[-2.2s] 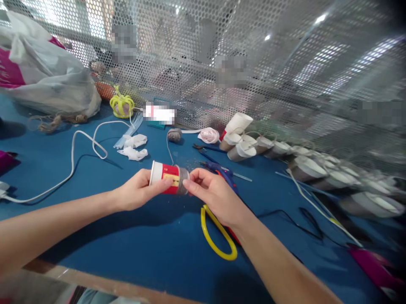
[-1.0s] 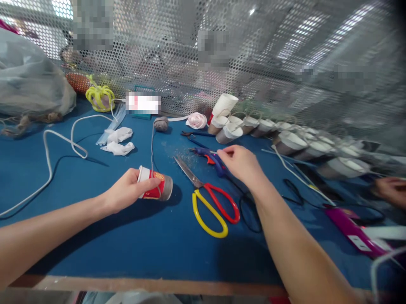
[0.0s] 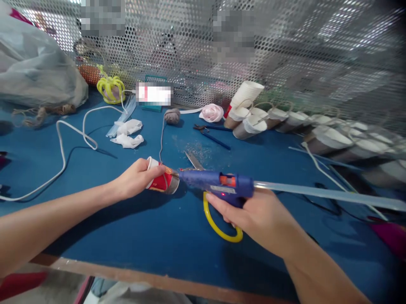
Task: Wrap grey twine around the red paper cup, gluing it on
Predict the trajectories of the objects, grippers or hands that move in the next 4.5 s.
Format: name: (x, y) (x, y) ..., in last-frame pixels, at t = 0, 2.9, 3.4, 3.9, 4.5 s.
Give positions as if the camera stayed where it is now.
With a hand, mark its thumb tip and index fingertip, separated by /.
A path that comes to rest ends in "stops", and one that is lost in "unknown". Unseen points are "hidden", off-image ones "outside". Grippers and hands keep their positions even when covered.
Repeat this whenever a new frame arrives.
blue hot glue gun: (219, 184) (211, 188) (215, 177) (216, 178) (218, 187)
right hand: (209, 194)/(215, 203) (217, 196)/(213, 205) (221, 195)/(208, 195) (217, 195)/(206, 195) (219, 197)/(218, 209)

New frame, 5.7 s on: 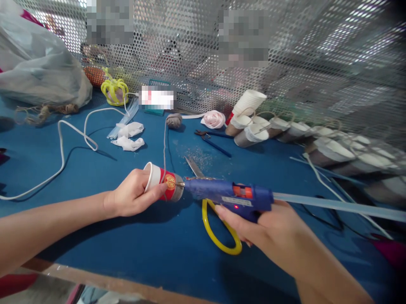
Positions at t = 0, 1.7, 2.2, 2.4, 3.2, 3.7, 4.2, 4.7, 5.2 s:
red paper cup: (165, 183) (164, 182) (162, 180) (163, 179) (165, 184) (165, 185) (167, 189) (164, 185) (169, 196)
blue hot glue gun: (231, 195) (228, 202) (221, 209) (219, 209) (230, 192) (236, 156) (234, 164) stops
grey twine: (165, 147) (165, 147) (165, 147) (165, 147) (165, 147) (165, 147) (165, 147) (196, 163) (194, 162)
left hand: (164, 187)/(153, 200) (165, 179)/(163, 194) (167, 170)/(163, 188) (165, 169)/(160, 184) (164, 186)/(152, 200) (165, 192)/(151, 205) (167, 198)/(155, 211) (171, 173)/(169, 184) (177, 189)/(171, 200)
right hand: (218, 203)/(222, 213) (218, 210)/(215, 218) (210, 216)/(213, 221) (210, 220)/(212, 222) (218, 205)/(216, 207) (228, 159)/(228, 165) (180, 161)/(176, 177) (204, 140)/(202, 150) (196, 142)/(196, 154)

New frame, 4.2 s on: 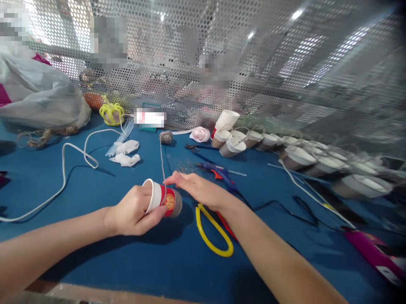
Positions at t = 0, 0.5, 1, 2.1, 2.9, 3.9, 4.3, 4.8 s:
red paper cup: (163, 198) (161, 196) (165, 205) (166, 207) (164, 207) (162, 187) (161, 193) (160, 199)
grey twine: (162, 160) (186, 174) (185, 174) (174, 170) (167, 170) (162, 161) stops
left hand: (164, 206)/(154, 219) (166, 185)/(165, 194) (171, 198)/(167, 208) (165, 211)/(153, 227) (162, 211)/(150, 228) (165, 192)/(168, 194) (166, 196)/(164, 201) (166, 192)/(160, 201)
right hand: (173, 173)/(170, 187) (190, 155)/(189, 163) (185, 157)/(186, 167) (170, 173)/(174, 183) (164, 180)/(170, 190) (174, 182)/(182, 193) (184, 182)/(171, 183) (179, 188)/(157, 186)

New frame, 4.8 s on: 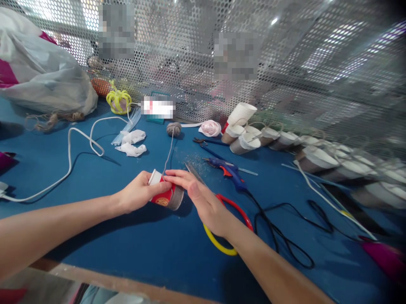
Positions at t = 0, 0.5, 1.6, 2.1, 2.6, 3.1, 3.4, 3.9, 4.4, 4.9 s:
red paper cup: (166, 192) (164, 186) (164, 182) stops
blue hot glue gun: (228, 169) (228, 169) (213, 188) (213, 191) (213, 193) (213, 195) (213, 196) stops
left hand: (173, 184)/(166, 194) (169, 182)/(164, 192) (166, 178)/(157, 190) (166, 178)/(162, 191) (166, 179)/(161, 191) (166, 179)/(162, 191) (165, 179)/(162, 191) (166, 179)/(164, 191) stops
right hand: (188, 181)/(164, 178) (236, 155)/(233, 163) (203, 199)/(204, 203) (202, 203)/(213, 218) (202, 203)/(216, 221) (204, 202)/(208, 211) (208, 199)/(203, 203) (206, 201)/(204, 206) stops

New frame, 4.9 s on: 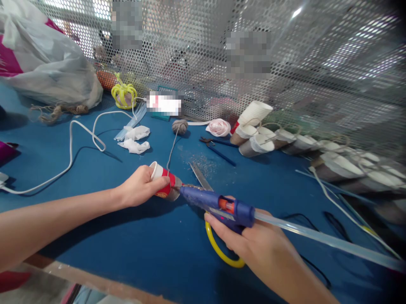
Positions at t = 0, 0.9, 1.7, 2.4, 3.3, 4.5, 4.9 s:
blue hot glue gun: (219, 206) (218, 205) (221, 193) (225, 195) (224, 194) (226, 199) (226, 200)
left hand: (169, 179)/(168, 193) (171, 180)/(174, 194) (169, 188)/(157, 200) (167, 192)/(158, 203) (168, 192)/(157, 203) (168, 190)/(164, 201) (169, 188)/(168, 199)
right hand: (215, 208)/(208, 212) (213, 207)/(208, 215) (210, 204)/(215, 215) (210, 206)/(240, 239) (211, 208)/(245, 243) (211, 210)/(222, 226) (212, 212)/(225, 230)

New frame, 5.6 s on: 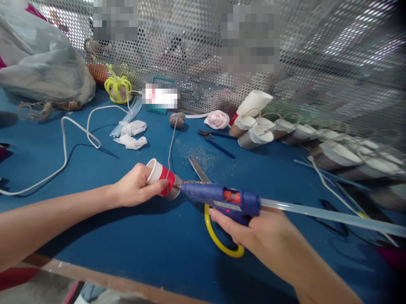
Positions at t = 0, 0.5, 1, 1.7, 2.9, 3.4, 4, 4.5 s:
red paper cup: (164, 180) (164, 179) (166, 184) (167, 192) (168, 195) (169, 197) (169, 200) (166, 196)
blue hot glue gun: (223, 198) (220, 202) (242, 160) (243, 169) stops
grey twine: (171, 145) (171, 145) (171, 145) (171, 145) (195, 161) (187, 159) (178, 160) (176, 159)
right hand: (212, 211)/(224, 232) (215, 213)/(207, 210) (233, 163)/(232, 175) (177, 162)/(172, 169) (197, 146)/(198, 160) (184, 157)/(187, 169) (175, 168)/(179, 178) (173, 169)/(178, 179)

